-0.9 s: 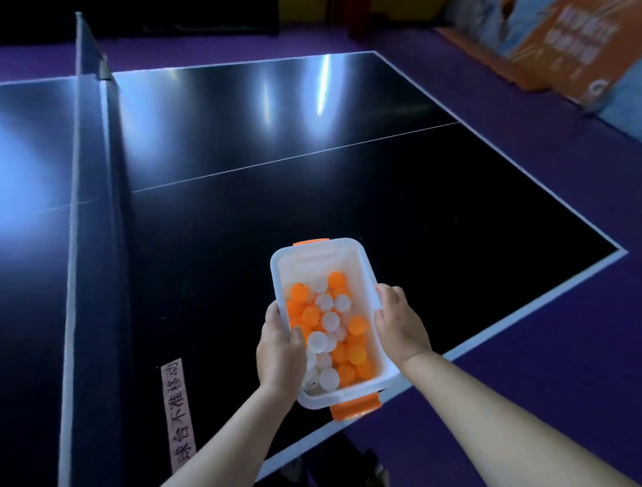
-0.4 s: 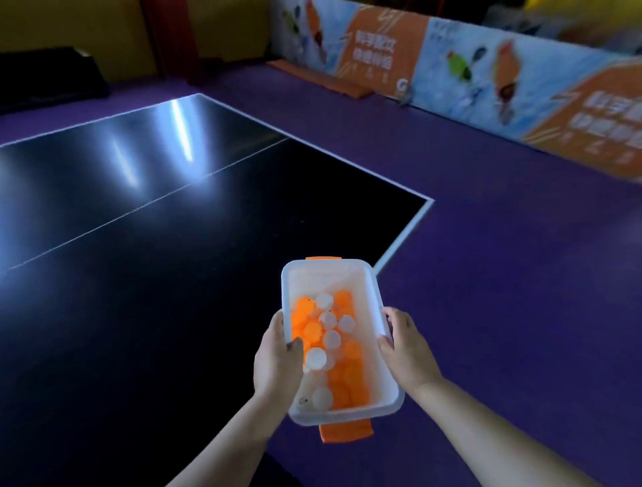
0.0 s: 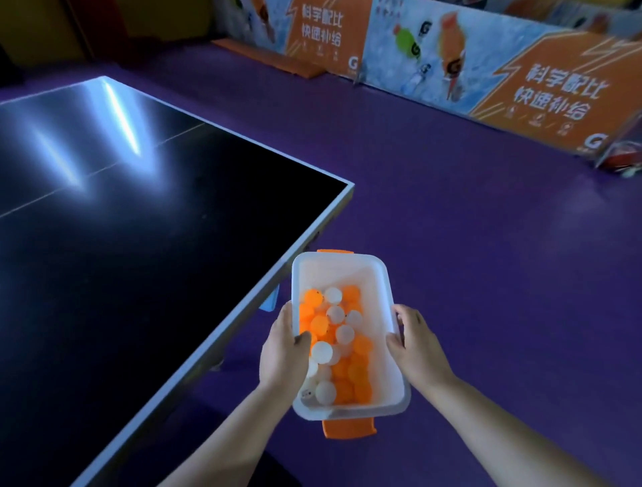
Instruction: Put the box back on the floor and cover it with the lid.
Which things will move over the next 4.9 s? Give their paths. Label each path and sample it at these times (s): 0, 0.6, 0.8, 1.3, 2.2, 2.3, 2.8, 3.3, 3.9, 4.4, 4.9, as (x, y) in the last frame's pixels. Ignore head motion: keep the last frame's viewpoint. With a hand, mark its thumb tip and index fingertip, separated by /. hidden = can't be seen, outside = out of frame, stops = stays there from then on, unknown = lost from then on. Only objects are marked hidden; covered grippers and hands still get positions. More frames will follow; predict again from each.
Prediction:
white plastic box of ping-pong balls with orange latches: (346, 336) (382, 226) (376, 192) (344, 150) (400, 215) (409, 223) (383, 248) (360, 314) (326, 340) (325, 331) (324, 322)
left hand: (304, 327)/(301, 303) (353, 220)/(347, 201) (350, 186)/(345, 171) (326, 158)/(325, 140) (394, 259)/(382, 272) (405, 266)/(395, 282) (392, 271)/(394, 283) (369, 332)/(373, 332) (324, 361)/(316, 368) unknown
right hand: (390, 332)/(389, 309) (414, 226)/(413, 210) (405, 191)/(404, 178) (358, 147)/(350, 138) (364, 220)/(349, 219) (371, 229)/(354, 229) (352, 249)/(337, 254) (340, 306)/(329, 311) (313, 330)/(310, 329) (295, 298)/(298, 299) (275, 281)/(277, 282)

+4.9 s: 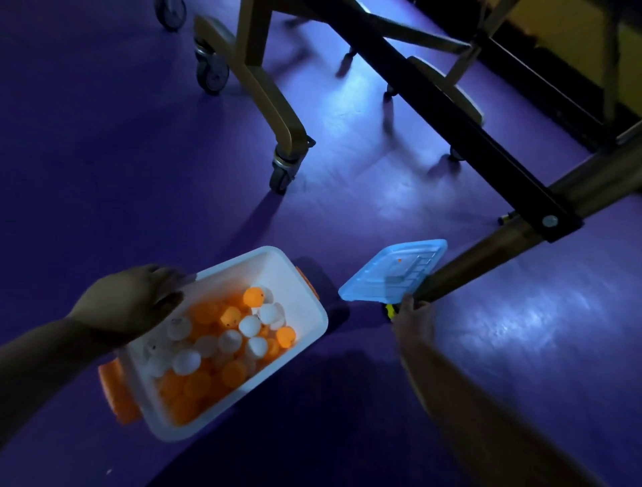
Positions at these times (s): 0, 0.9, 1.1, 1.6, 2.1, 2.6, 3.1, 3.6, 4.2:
white plastic box of ping-pong balls with orange latches: (223, 343) (209, 348) (209, 348) (209, 348) (209, 348) (209, 340) (212, 340) (262, 292) (326, 239)
blue plastic lid with orange handle: (394, 272) (274, 244) (230, 291) (224, 315) (227, 312) (224, 307) (225, 308) (269, 264) (336, 216)
left hand: (179, 294)/(180, 278) (96, 261)/(104, 271) (63, 261)/(75, 276) (144, 344)/(140, 349) (145, 349)/(125, 316) (143, 338)/(113, 297) (153, 332)/(133, 311) (216, 289)/(192, 290) (243, 286)/(235, 244)
right hand: (404, 292)/(401, 307) (339, 314)/(339, 296) (318, 336)/(313, 313) (306, 347)/(306, 335) (299, 306)/(310, 301) (298, 300)/(302, 292) (304, 298)/(308, 286) (255, 311)/(258, 321) (334, 243)/(338, 243)

